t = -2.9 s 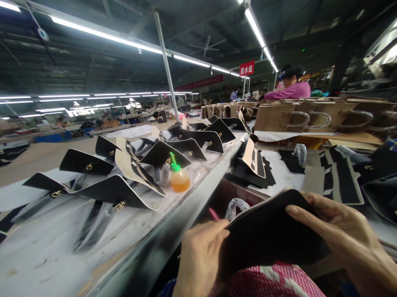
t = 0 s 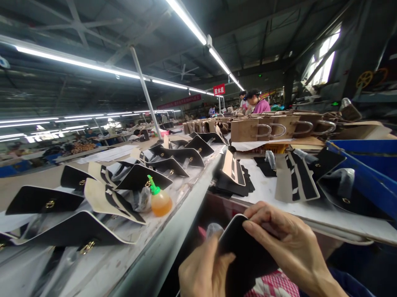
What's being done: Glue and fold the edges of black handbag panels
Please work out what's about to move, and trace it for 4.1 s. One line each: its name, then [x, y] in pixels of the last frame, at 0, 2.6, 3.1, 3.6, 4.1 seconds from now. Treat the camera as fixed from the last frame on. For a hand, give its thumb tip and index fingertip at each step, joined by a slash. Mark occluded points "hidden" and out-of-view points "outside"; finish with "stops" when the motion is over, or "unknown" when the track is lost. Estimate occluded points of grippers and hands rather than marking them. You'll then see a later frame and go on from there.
black handbag panel with gold clasps: [245, 252] [234, 249] [272, 231] hidden hidden
right hand: [242, 218]/[255, 236] [237, 252]/[236, 234] [312, 206]/[311, 212] unknown

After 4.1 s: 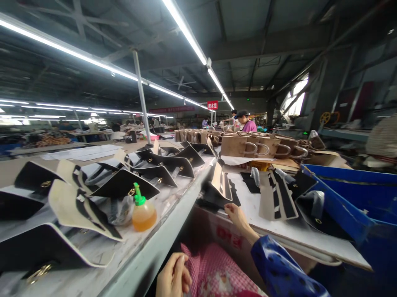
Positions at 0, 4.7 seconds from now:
black handbag panel with gold clasps: [43, 252] [224, 258]
left hand: [186, 252]/[190, 261] [185, 283]/[185, 252]
right hand: [223, 207]/[224, 208] [218, 277]/[199, 275]

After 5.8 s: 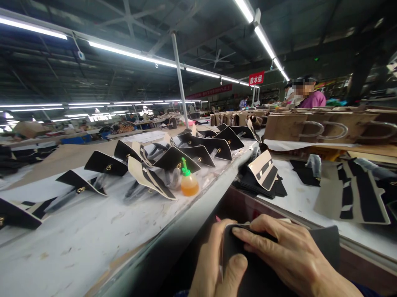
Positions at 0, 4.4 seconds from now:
black handbag panel with gold clasps: [273, 252] [252, 230]
black lining sheet: [273, 260] [245, 245]
right hand: [254, 241]/[234, 231] [242, 222]/[238, 221]

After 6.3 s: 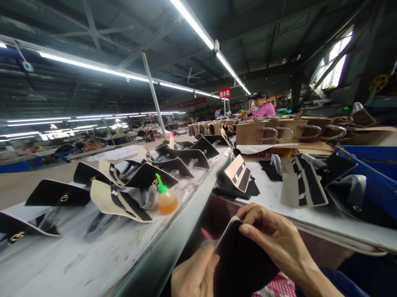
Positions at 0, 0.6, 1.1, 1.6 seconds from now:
black handbag panel with gold clasps: [242, 260] [239, 267] [240, 267] [213, 256]
left hand: [210, 253]/[220, 245] [221, 238]/[234, 240] [210, 233]/[215, 245] unknown
right hand: [239, 222]/[246, 232] [237, 232]/[244, 244] [250, 231]/[252, 235] [224, 229]/[229, 233]

